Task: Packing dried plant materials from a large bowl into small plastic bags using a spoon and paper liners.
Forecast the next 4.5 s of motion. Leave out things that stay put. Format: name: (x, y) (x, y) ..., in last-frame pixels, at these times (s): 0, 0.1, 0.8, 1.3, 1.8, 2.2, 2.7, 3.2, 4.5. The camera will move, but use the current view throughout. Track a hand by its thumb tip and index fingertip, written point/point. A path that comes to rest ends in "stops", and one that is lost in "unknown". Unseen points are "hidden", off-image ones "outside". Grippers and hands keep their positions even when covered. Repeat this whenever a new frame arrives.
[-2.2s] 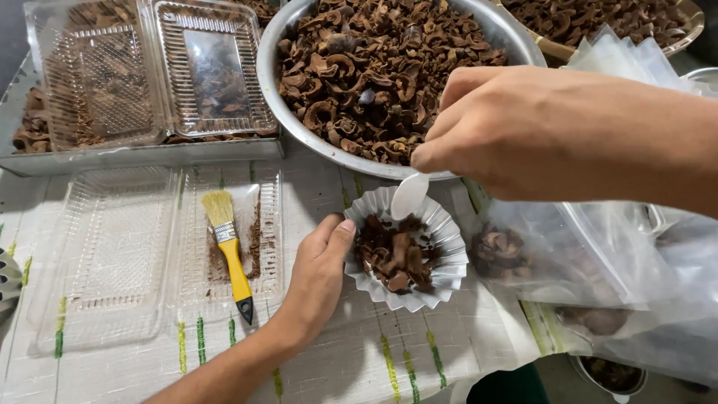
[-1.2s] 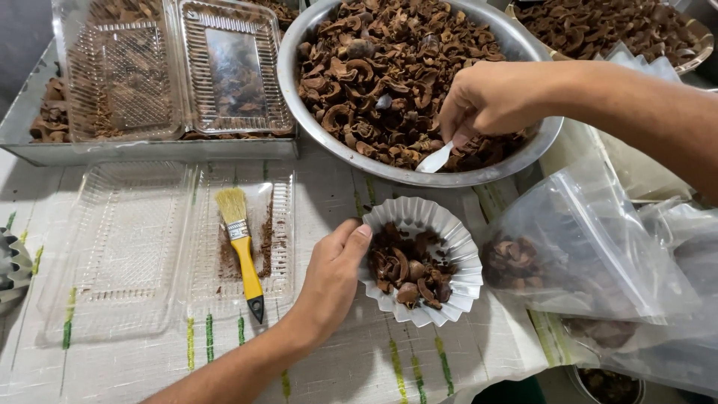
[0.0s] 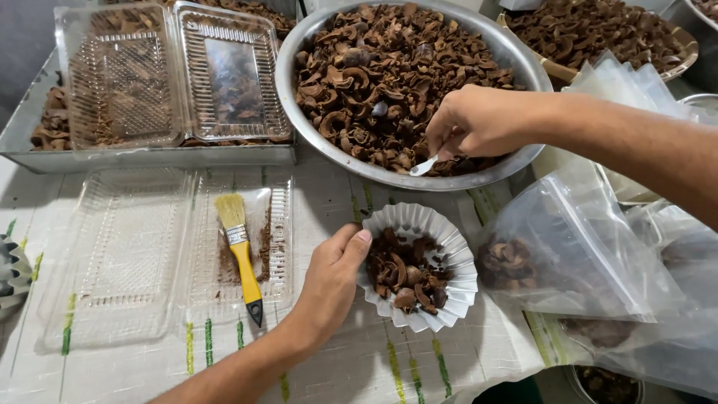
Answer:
white plastic spoon: (433, 160) (430, 163) (424, 142) (405, 137) (393, 122) (402, 107) (452, 175) (593, 263) outside
left hand: (363, 232)/(364, 262) (364, 231)/(365, 262) (365, 232)/(364, 263) (363, 231)/(362, 262) (361, 231)/(361, 262) (361, 230)/(361, 260) (363, 225)/(363, 257) (363, 231)/(365, 259) (452, 335)/(379, 278)
right hand: (460, 147)/(447, 166) (456, 149)/(445, 167) (443, 136)/(437, 146) (419, 133)/(412, 142) (401, 126)/(400, 128) (421, 106)/(409, 111) (487, 163)/(472, 188) (637, 305)/(606, 268) outside/(693, 397)

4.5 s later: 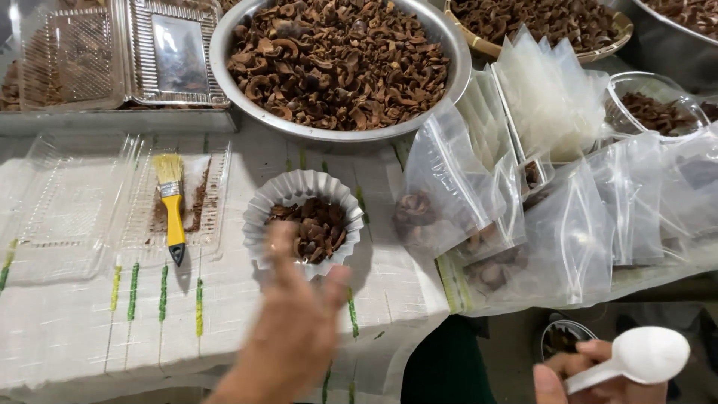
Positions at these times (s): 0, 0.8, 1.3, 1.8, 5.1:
white plastic spoon: (611, 368) (583, 338) (565, 319) hidden hidden
zip pouch of dried plant pieces: (445, 185) (478, 198) (475, 198) stops
zip pouch of dried plant pieces: (544, 245) (557, 231) stops
left hand: (343, 274)/(284, 226) (471, 254)/(420, 206) (466, 264)/(413, 214) (454, 294)/(412, 236) unknown
right hand: (540, 363)/(585, 345) (506, 275)/(548, 257) (519, 315)/(579, 311) unknown

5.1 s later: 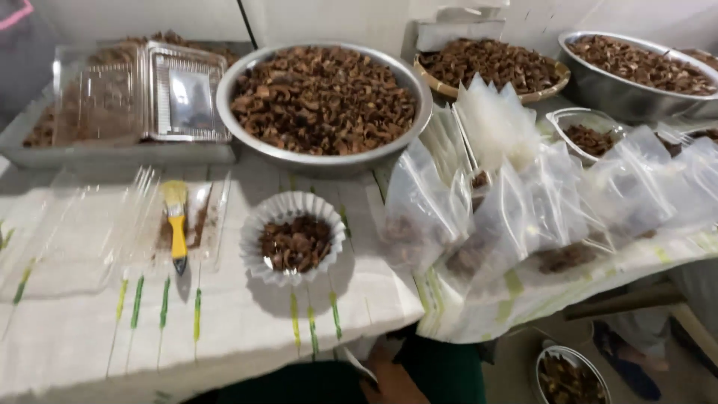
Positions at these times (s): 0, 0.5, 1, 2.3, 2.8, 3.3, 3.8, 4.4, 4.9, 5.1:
white plastic spoon: hidden (383, 357) hidden (364, 284) (337, 293) (353, 303) (318, 287) (293, 260) (296, 244) (304, 241)
small clear plastic bag: hidden hidden (450, 387) (276, 319) (248, 319) (262, 329) (234, 326) (248, 299) (246, 285) (239, 280)
right hand: (380, 338)/(391, 337) (366, 367)/(361, 372) (449, 401)/outside (339, 320)/(333, 324) (305, 319)/(308, 340) (335, 320)/(339, 342) (262, 333)/(262, 319) (254, 290)/(249, 294) (261, 280)/(263, 276) (270, 276)/(271, 269)

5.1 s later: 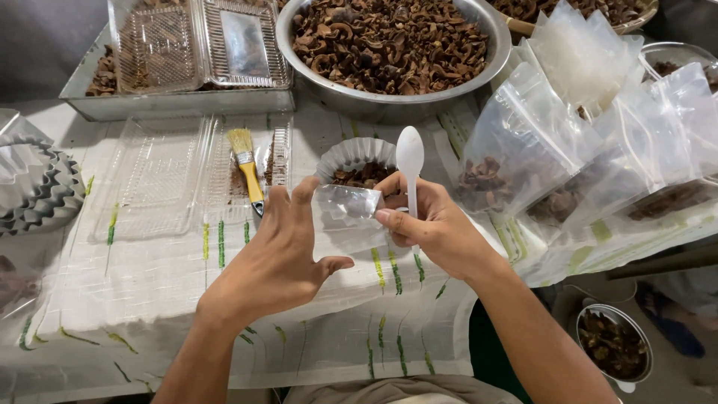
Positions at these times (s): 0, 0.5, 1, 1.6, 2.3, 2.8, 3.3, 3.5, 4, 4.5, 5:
white plastic spoon: (411, 177) (380, 184) (383, 167) (378, 171) (385, 167) (381, 171) (384, 171) (382, 167) (410, 190) (426, 209) (428, 228)
fluted white liner cup: (365, 181) (365, 181) (365, 181) (365, 181) (365, 181) (365, 181) (365, 181) (365, 181) (365, 186) (372, 206) (382, 220)
small clear plastic bag: (342, 217) (339, 221) (329, 202) (341, 214) (349, 217) (350, 223) (350, 220) (345, 221) (326, 206) (331, 217) (336, 226)
left hand: (351, 265)/(326, 189) (360, 263)/(335, 188) (347, 242)/(358, 198) (343, 254)/(322, 174) (349, 286)/(327, 185) (348, 284)/(333, 184) (342, 269)/(341, 213) (340, 261)/(332, 206) (332, 246)/(305, 184) (338, 259)/(305, 194) (343, 262)/(313, 201)
right hand: (377, 212)/(375, 206) (348, 219)/(369, 228) (355, 201)/(370, 204) (366, 213)/(370, 212) (365, 202)/(369, 205) (369, 211)/(381, 212) (370, 208)/(382, 213) (363, 196)/(370, 203) (393, 220)/(390, 218) (408, 237)/(417, 244) (464, 240)/(453, 242)

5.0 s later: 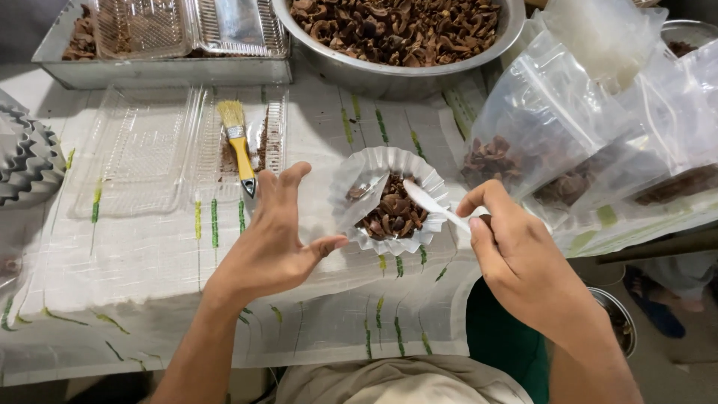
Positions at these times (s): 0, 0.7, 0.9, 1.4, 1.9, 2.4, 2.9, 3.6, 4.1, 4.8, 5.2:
white plastic spoon: (438, 209) (407, 219) (395, 222) (400, 222) (444, 191) (447, 218) (431, 213) (466, 190) (432, 167) (425, 175) (415, 179)
right hand: (477, 221)/(464, 223) (444, 214)/(443, 213) (441, 229)/(424, 223) (427, 228)/(421, 230) (461, 211)/(449, 198) (464, 215)/(450, 212) (468, 209)/(445, 212) (524, 196)/(502, 191) (472, 179)/(453, 172) (444, 187)/(445, 189) (466, 182)/(424, 179)

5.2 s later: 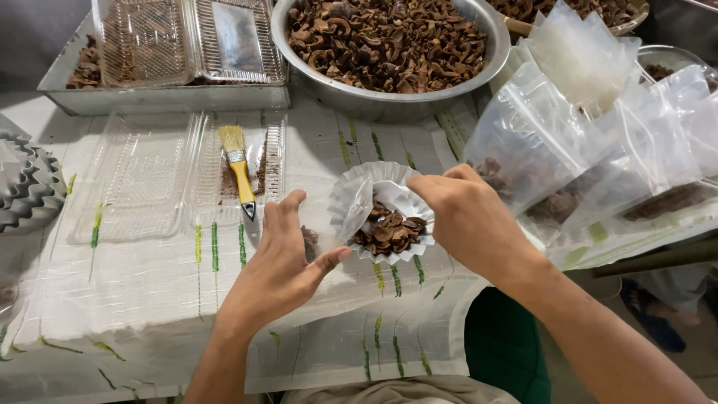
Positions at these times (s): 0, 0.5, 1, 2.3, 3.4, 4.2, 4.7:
white plastic spoon: (408, 199) (404, 216) (432, 200) (433, 203) (439, 233) (420, 191) (392, 206)
left hand: (348, 253)/(310, 201) (347, 252)/(310, 200) (351, 258)/(307, 199) (358, 259)/(319, 231) (357, 256)/(310, 198) (358, 258)/(309, 196) (357, 257)/(313, 205)
right hand: (458, 202)/(417, 199) (427, 226)/(402, 212) (465, 220)/(435, 196) (484, 196)/(456, 218) (453, 238)/(430, 233) (433, 204)/(414, 193) (437, 187)/(422, 180)

